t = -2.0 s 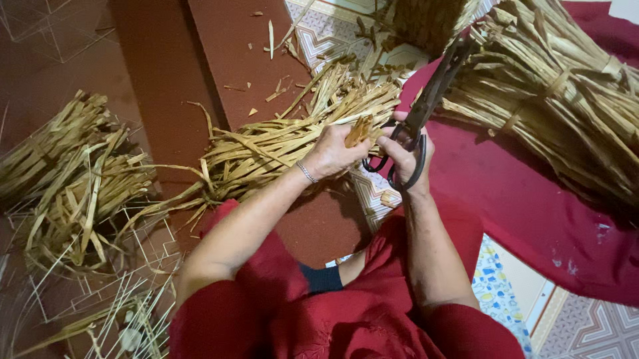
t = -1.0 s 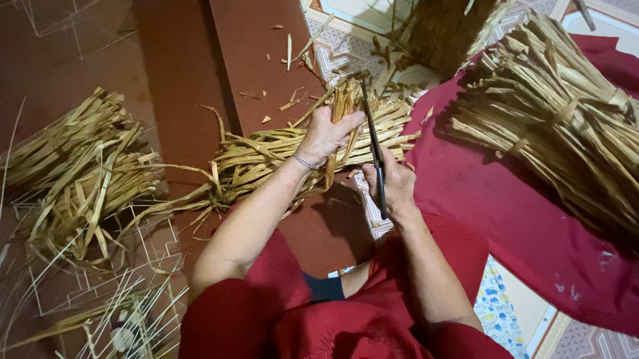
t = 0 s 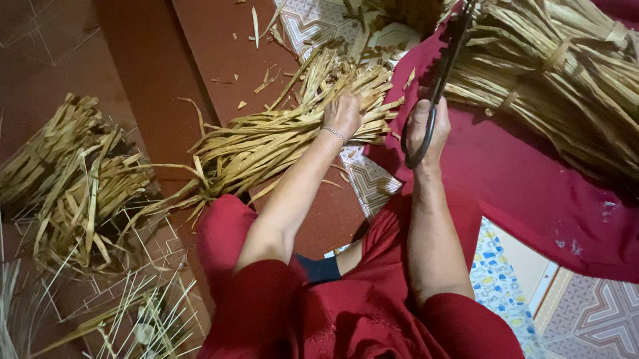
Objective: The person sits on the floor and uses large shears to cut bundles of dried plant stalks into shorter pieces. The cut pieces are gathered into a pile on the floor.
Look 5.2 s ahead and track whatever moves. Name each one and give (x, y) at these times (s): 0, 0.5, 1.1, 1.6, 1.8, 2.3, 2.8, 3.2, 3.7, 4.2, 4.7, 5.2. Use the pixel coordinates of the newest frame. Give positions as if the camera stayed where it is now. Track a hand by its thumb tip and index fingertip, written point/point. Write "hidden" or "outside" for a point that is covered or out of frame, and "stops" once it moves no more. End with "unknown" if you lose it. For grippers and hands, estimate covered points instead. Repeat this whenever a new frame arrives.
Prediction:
large black shears: (439, 88) (420, 90) (413, 91) (367, 117) (350, 125) (349, 122) (348, 121) (354, 117) (340, 142) (345, 146) (371, 116) (356, 117)
small bunch of dried stalks: (315, 125) (341, 117) (343, 119) (314, 100) (302, 99) (304, 100) (301, 99) (306, 99) (166, 77) (249, 108) (266, 115) (292, 117)
left hand: (355, 111)/(359, 102) (361, 123)/(362, 118) (361, 124)/(358, 117) (329, 83)/(328, 81) (317, 78)/(319, 78) (320, 81)/(319, 89) (319, 79)/(317, 84) (323, 80)/(321, 81) (164, 34)/(166, 33) (283, 87)/(288, 77) (301, 101)/(295, 94) (320, 85)/(318, 85)
right hand: (422, 101)/(418, 102) (382, 117)/(399, 89) (373, 122)/(389, 98) (355, 134)/(366, 110) (342, 144)/(355, 114) (342, 143)/(352, 115) (343, 142)/(351, 127) (347, 136)/(354, 124) (333, 151)/(348, 140) (336, 155)/(348, 153) (364, 123)/(369, 141) (357, 137)/(348, 120)

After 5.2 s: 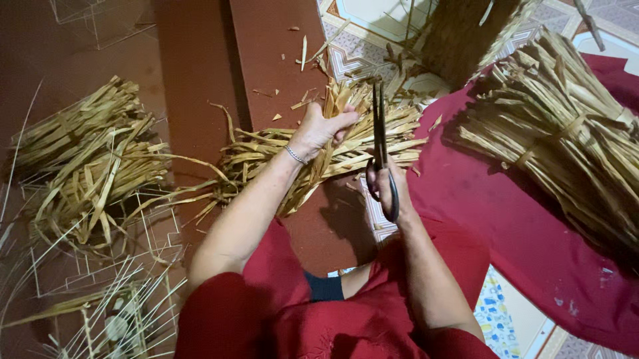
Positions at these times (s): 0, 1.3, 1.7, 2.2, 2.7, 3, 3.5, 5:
large black shears: (380, 150) (400, 148) (456, 142) (473, 143) (469, 142) (441, 137) (432, 138) (407, 148)
small bunch of dried stalks: (324, 140) (316, 142) (249, 107) (316, 150) (353, 162) (372, 153) (369, 150) (334, 141)
left hand: (356, 116)/(353, 116) (341, 102)/(334, 101) (312, 81)/(311, 66) (372, 156)/(369, 151) (378, 172)/(374, 159) (390, 163)/(389, 155) (383, 155)/(380, 149) (352, 103)/(349, 109)
right hand: (381, 167)/(371, 152) (395, 157)/(387, 155) (465, 146)/(439, 142) (478, 147)/(454, 141) (435, 147)/(454, 131) (406, 155)/(422, 133) (399, 152)/(415, 135) (397, 160)/(395, 159)

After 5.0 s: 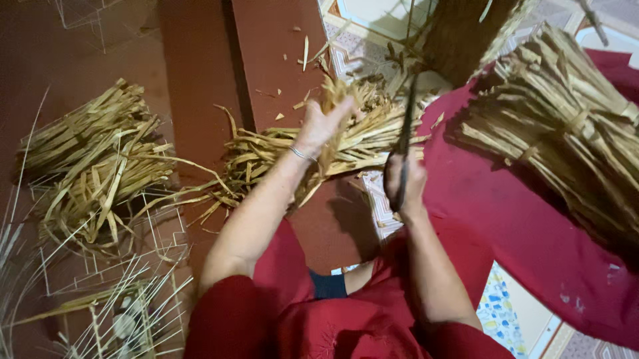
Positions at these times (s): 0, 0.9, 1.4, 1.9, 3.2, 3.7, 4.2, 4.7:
large black shears: (405, 142) (452, 137) (444, 131) (435, 132) (433, 134) (390, 142) (380, 144) (379, 146)
small bunch of dried stalks: (332, 135) (345, 137) (367, 150) (368, 144) (367, 143) (340, 129) stops
left hand: (350, 96)/(347, 102) (368, 140)/(366, 137) (383, 159)/(371, 155) (391, 150)/(388, 144) (387, 151)/(386, 147) (363, 106)/(360, 109) stops
right hand: (395, 154)/(394, 152) (426, 139)/(436, 132) (411, 147)/(427, 127) (399, 148)/(417, 127) (400, 151)/(414, 131) (380, 157)/(389, 138) (369, 163)/(382, 140) (369, 162)/(378, 150)

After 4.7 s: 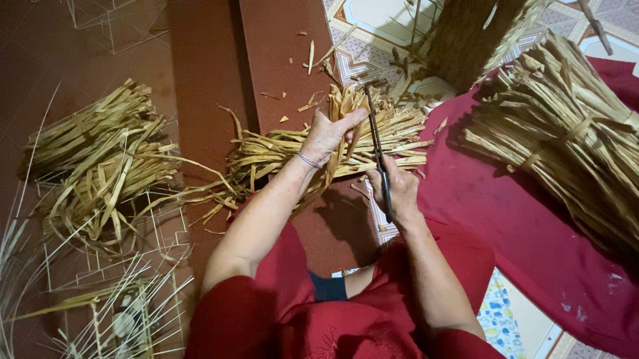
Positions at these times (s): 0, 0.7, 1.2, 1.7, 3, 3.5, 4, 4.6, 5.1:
large black shears: (378, 154) (384, 150) (384, 155) (369, 176) (404, 145) (404, 150) (374, 182) (437, 152) (393, 174)
small bunch of dried stalks: (339, 138) (338, 145) (313, 124) (149, 119) (306, 115) (274, 117) (230, 108) (321, 174) (346, 159)
left hand: (364, 113)/(361, 116) (367, 120)/(364, 120) (335, 93)/(334, 98) (122, 43)/(110, 55) (340, 92)/(339, 92) (307, 64)/(305, 65) (256, 11)/(260, 8) (360, 187)/(367, 175) (374, 164)/(376, 154)
right hand: (369, 169)/(377, 157) (377, 165)/(380, 158) (375, 164)/(384, 158) (363, 184)/(377, 176) (394, 150)/(396, 160) (388, 161)/(392, 160) (377, 193)/(384, 180) (406, 160)/(415, 141) (361, 199)/(380, 173)

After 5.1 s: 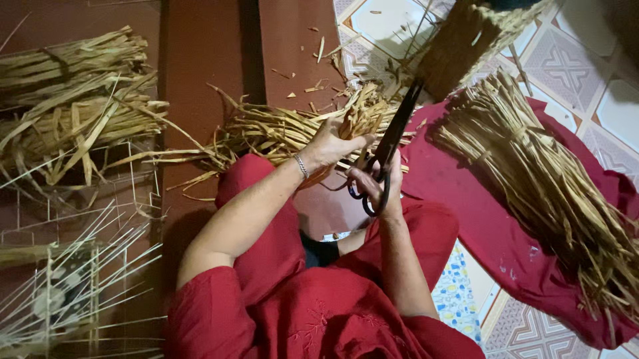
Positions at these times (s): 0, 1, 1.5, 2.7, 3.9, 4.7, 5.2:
large black shears: (387, 148) (374, 164) (371, 168) (372, 164) (361, 178) (348, 177) (348, 177)
small bunch of dried stalks: (344, 130) (343, 128) (347, 131) (346, 132) (264, 76) (285, 54) (358, 72)
left hand: (371, 136)/(372, 129) (365, 124)/(364, 125) (369, 128)/(367, 134) (367, 129)/(364, 132) (261, 20)/(259, 25) (193, 7)/(187, 8) outside
right hand: (354, 169)/(375, 146) (371, 187)/(364, 161) (367, 183)/(363, 168) (372, 181)/(364, 162) (350, 188)/(368, 174) (335, 163)/(370, 123) (334, 122)/(337, 104)

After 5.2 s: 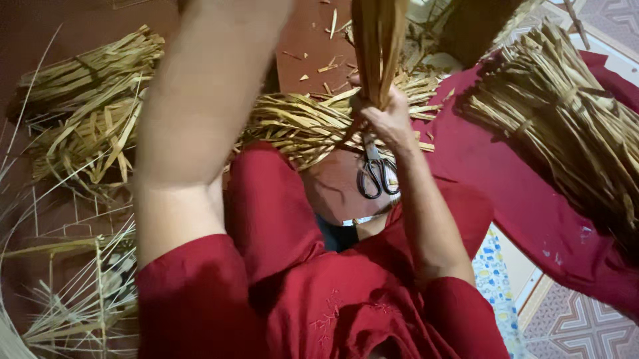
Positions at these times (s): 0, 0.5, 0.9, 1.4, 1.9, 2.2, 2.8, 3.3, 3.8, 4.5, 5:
large black shears: (373, 162) (373, 162) (373, 162) (373, 162) (373, 162) (365, 163) (404, 166) (410, 102) (439, 105) (449, 102) (453, 104)
small bunch of dried stalks: (377, 50) (351, 50) (328, 122) (332, 118) (347, 110) (356, 101) (350, 73) (356, 67) (360, 71) (365, 76) (369, 74)
right hand: (353, 104)/(356, 84) (482, 64)/(475, 53) (402, 123)/(403, 122) (387, 129)/(386, 112) (402, 138)/(417, 124) (371, 186)/(377, 173) (393, 171)/(405, 155) (398, 121)/(410, 101) (420, 126)/(430, 107) (424, 116)/(452, 97) (437, 120)/(441, 105)

